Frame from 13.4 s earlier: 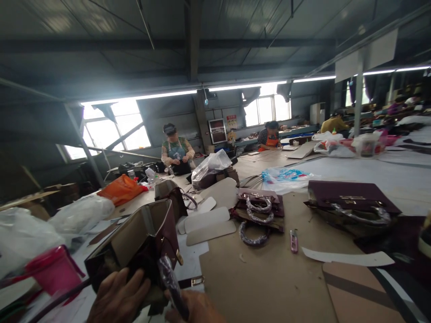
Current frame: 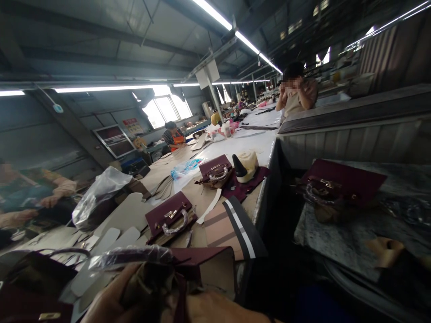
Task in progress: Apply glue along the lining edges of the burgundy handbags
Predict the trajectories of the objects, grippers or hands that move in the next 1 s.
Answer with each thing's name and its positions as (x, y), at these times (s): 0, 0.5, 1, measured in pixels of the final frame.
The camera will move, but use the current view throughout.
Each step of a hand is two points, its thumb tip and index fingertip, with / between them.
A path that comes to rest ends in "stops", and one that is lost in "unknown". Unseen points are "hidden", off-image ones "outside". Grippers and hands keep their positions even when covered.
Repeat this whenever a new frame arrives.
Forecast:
burgundy handbag with olive lining and wrapped handles: (178, 283) (164, 291) (179, 297)
right hand: outside (209, 274)/(205, 277) (221, 303)/(214, 276)

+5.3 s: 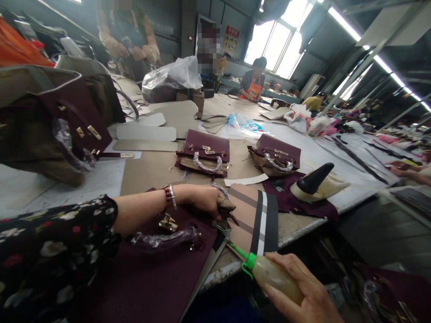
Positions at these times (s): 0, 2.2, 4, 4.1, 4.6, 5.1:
burgundy handbag with olive lining and wrapped handles: hidden (160, 270) (151, 285) (148, 287) (152, 285) (172, 228)
glue bottle with green nozzle: (273, 276) hidden hidden outside outside outside

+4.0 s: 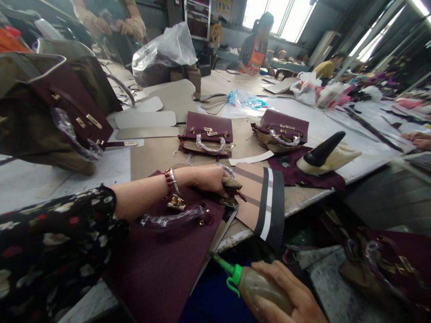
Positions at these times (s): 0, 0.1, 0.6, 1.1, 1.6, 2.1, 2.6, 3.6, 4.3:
burgundy handbag with olive lining and wrapped handles: (172, 251) (169, 253) (173, 251) (183, 202) (181, 210) (176, 211) (167, 211) (170, 224) (153, 241)
glue bottle with green nozzle: hidden (263, 280) (262, 284) (267, 294) (253, 258) (249, 255) (246, 260) (249, 255) (249, 253)
left hand: (226, 199)/(231, 195) (226, 199)/(230, 195) (226, 200)/(227, 195) (229, 166)/(226, 159) (212, 168)/(211, 165) (203, 175)/(210, 169) (201, 178)/(210, 170) (189, 179)/(206, 171) (175, 218)/(184, 213)

